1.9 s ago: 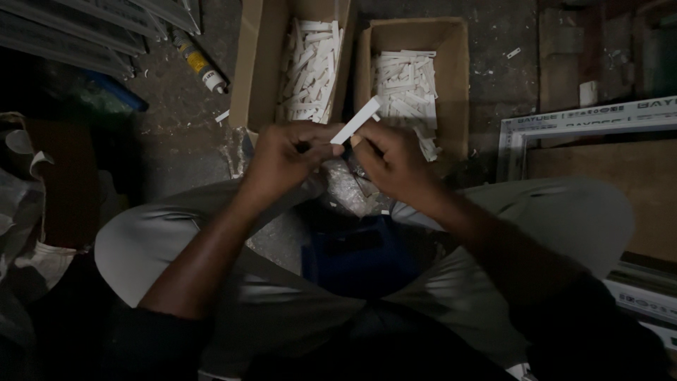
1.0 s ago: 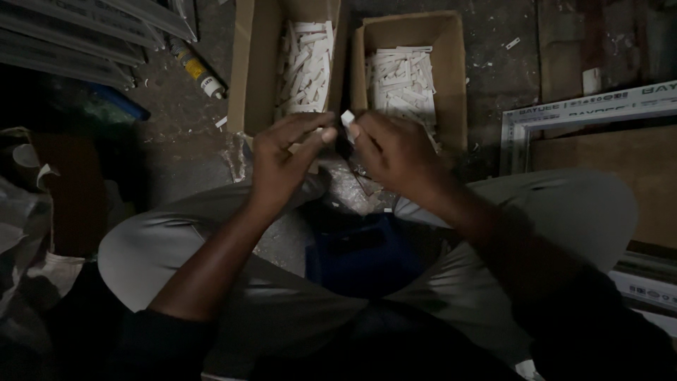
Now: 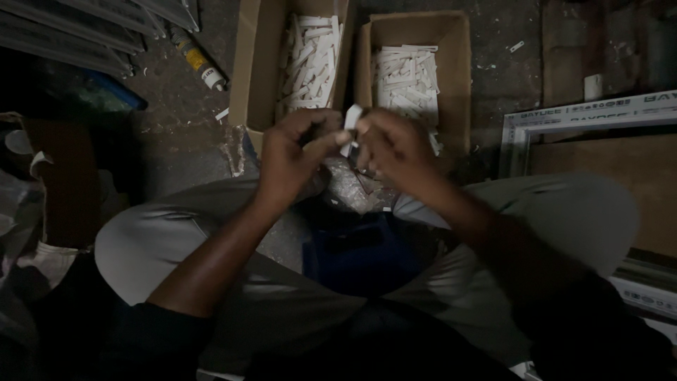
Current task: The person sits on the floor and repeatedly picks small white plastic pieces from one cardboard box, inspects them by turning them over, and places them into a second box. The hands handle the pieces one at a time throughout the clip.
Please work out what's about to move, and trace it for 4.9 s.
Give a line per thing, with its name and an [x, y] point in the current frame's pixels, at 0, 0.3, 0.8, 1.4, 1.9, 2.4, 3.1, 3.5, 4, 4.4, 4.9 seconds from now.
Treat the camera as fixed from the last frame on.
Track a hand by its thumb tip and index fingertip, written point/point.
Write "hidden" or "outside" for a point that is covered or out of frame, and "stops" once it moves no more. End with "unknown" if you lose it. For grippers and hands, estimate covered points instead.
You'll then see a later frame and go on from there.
white plastic strip with pegs: [352, 129] [360, 113] [347, 117] [338, 111] [332, 112] [349, 108] [361, 115] [355, 143] [341, 124] [343, 149] hidden
white plastic cover strip: [350, 129] [358, 112] [347, 114] [338, 111] [332, 111] [349, 111] [361, 115] [354, 143] [325, 116] [270, 84] [335, 125]
left hand: [346, 139]/[340, 122] [344, 145]/[338, 126] [329, 129]/[326, 121] [314, 116]/[311, 95] [314, 115]/[308, 94] [331, 124]/[322, 113] [354, 149]/[338, 137] [347, 133]/[352, 113] [309, 105]/[310, 96] [246, 82]/[251, 79] [311, 115]/[311, 112]
right hand: [363, 126]/[358, 134] [383, 103]/[371, 122] [384, 104]/[377, 101] [366, 126]/[365, 110] [361, 127]/[360, 114] [374, 110]/[375, 92] [379, 104]/[377, 83] [369, 128]/[361, 108] [370, 125]/[375, 113] [373, 143]/[372, 129] [383, 120]/[380, 101]

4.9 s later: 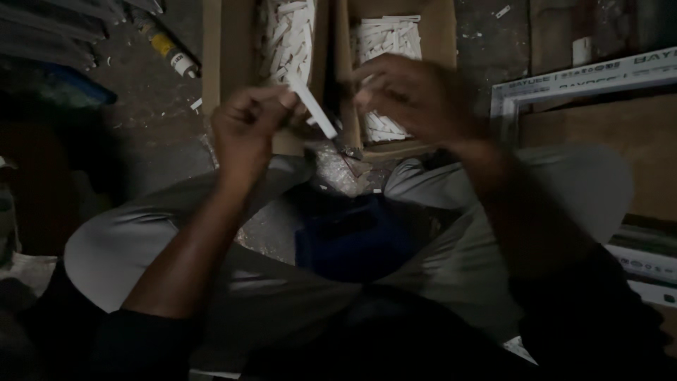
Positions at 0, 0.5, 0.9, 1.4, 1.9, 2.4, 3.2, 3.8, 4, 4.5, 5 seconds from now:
white plastic piece: hidden hidden hidden hidden [317, 62] [343, 54] [334, 67] hidden hidden hidden hidden
left hand: [286, 98]/[287, 95] [250, 60]/[253, 52] [293, 62]/[289, 55] [286, 61]/[280, 55] [307, 97]/[310, 92] [330, 90]/[333, 84] [311, 98]/[318, 92] [302, 105]/[308, 98] [273, 68]/[276, 66] [297, 57]/[283, 57] [292, 59]/[278, 53]
right hand: [363, 100]/[359, 79] [403, 91]/[414, 60] [378, 149]/[378, 115] [380, 168]/[372, 134] [340, 112]/[334, 105] [351, 91]/[342, 97] [407, 73]/[408, 44] [410, 67]/[417, 38] [400, 86]/[405, 52] [373, 198]/[347, 166] [370, 196]/[346, 162]

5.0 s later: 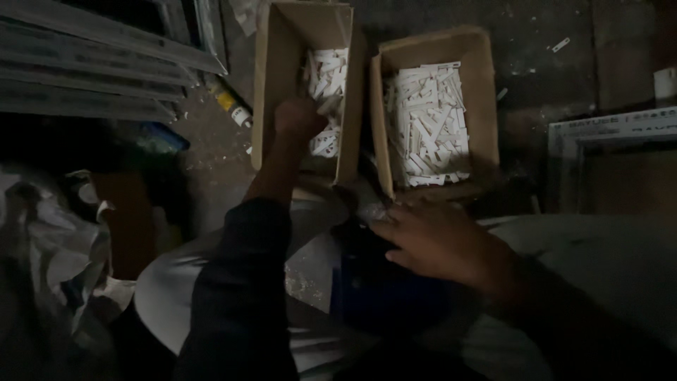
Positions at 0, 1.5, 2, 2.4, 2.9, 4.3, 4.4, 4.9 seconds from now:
white plastic strip with pegs: hidden [343, 193] [344, 194] [370, 159] hidden hidden hidden hidden
white plastic cover strip: hidden [341, 193] [341, 194] [275, 172] [327, 196] hidden hidden hidden
left hand: [329, 117]/[317, 112] [359, 244]/[325, 148] [351, 236]/[331, 151] [315, 206]/[255, 126] [343, 228]/[302, 152] [336, 102]/[327, 82] [340, 105]/[324, 84] [313, 107]/[302, 105]
right hand: [394, 261]/[372, 224] [352, 205]/[368, 212] [355, 205]/[366, 213] [380, 174]/[384, 185] [406, 161]/[408, 159] [392, 265]/[389, 241] [392, 265]/[384, 241] [393, 253]/[392, 229]

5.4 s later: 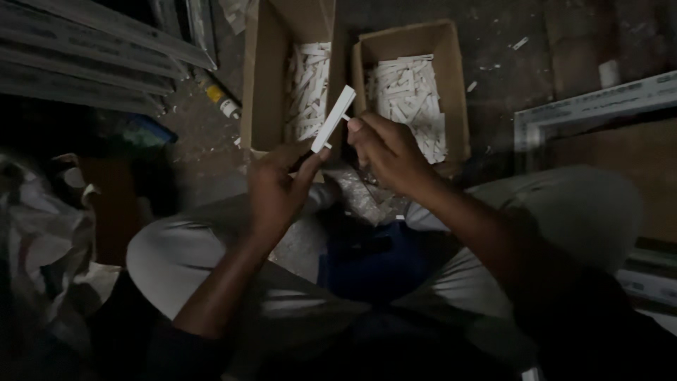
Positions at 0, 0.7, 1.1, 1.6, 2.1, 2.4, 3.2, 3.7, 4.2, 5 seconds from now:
white plastic strip with pegs: [335, 121] [339, 145] [335, 158] [420, 83] hidden hidden hidden hidden hidden hidden
white plastic cover strip: [332, 119] [335, 145] [332, 157] [288, 128] [342, 171] [380, 141] hidden hidden hidden hidden
left hand: [323, 155]/[315, 143] [328, 160]/[332, 141] [327, 164]/[332, 159] [287, 135]/[293, 133] [340, 176]/[341, 169] [333, 165]/[332, 148] [294, 101]/[294, 99] [313, 71]/[311, 64] [310, 57]/[304, 67] [303, 140]/[311, 131]
right hand: [352, 126]/[356, 146] [346, 147]/[348, 154] [344, 158]/[346, 162] [424, 91]/[439, 109] [353, 145]/[348, 137] [378, 129]/[379, 124] [384, 170]/[378, 146] [379, 227]/[361, 203] [373, 186]/[365, 165] [352, 142]/[341, 143]

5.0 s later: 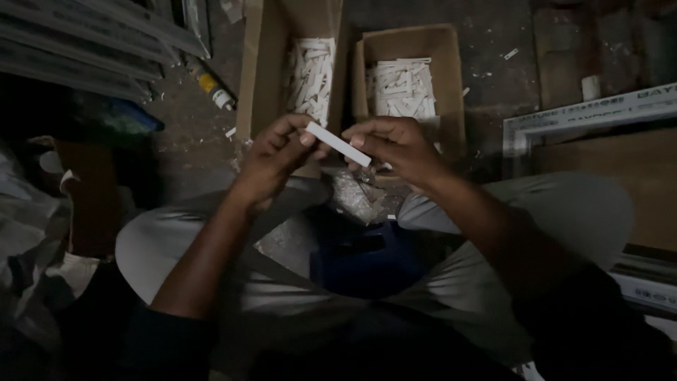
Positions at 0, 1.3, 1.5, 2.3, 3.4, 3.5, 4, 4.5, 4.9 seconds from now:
white plastic strip with pegs: [338, 144] [336, 143] [338, 152] [350, 128] [348, 132] [344, 133] [326, 163] [337, 144] [337, 145]
white plastic cover strip: [338, 144] [334, 143] [337, 152] [349, 127] [347, 131] [342, 132] [324, 163] [334, 143] [333, 144]
left hand: [307, 134]/[314, 126] [343, 152]/[334, 138] [341, 155]/[338, 143] [339, 158]/[335, 135] [326, 161]/[327, 146] [326, 161]/[329, 138] [319, 157]/[320, 141] [335, 159]/[334, 132] [329, 158]/[330, 129]
right hand: [357, 139]/[345, 139] [350, 150]/[355, 150] [347, 149]/[352, 153] [367, 120]/[360, 130] [343, 157]/[336, 157] [341, 163]/[338, 162] [338, 179]/[346, 179] [348, 149]/[354, 157] [344, 154]/[354, 156]

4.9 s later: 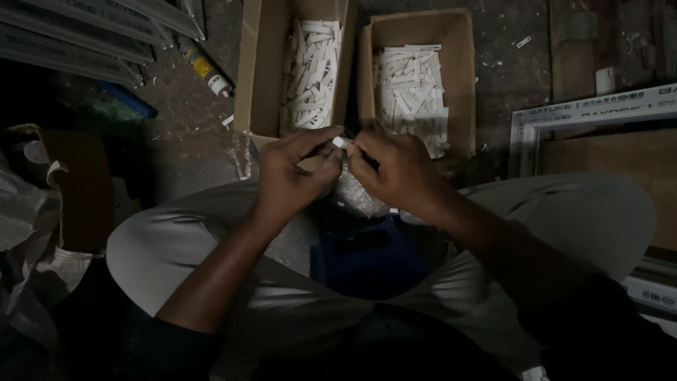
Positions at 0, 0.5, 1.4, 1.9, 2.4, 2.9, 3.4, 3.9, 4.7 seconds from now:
white plastic strip with pegs: [344, 143] [343, 145] [450, 55] hidden hidden hidden hidden hidden hidden
white plastic cover strip: [340, 142] [338, 142] [317, 113] [352, 150] hidden hidden hidden hidden hidden
white plastic piece: hidden hidden hidden hidden hidden hidden hidden [331, 84] [344, 113]
left hand: [335, 157]/[337, 126] [338, 154]/[337, 132] [299, 124]/[296, 108] [325, 152]/[329, 136] [282, 99]/[280, 84] [312, 72]/[303, 62] [307, 66]/[297, 67] [311, 131]/[308, 111] [318, 127]/[310, 105]
right hand: [352, 153]/[362, 155] [347, 155]/[361, 163] [464, 61]/[455, 78] [372, 154]/[369, 126] [441, 87]/[463, 58] [384, 225]/[366, 186] [381, 221]/[362, 181] [390, 117]/[391, 73] [372, 118]/[368, 98]

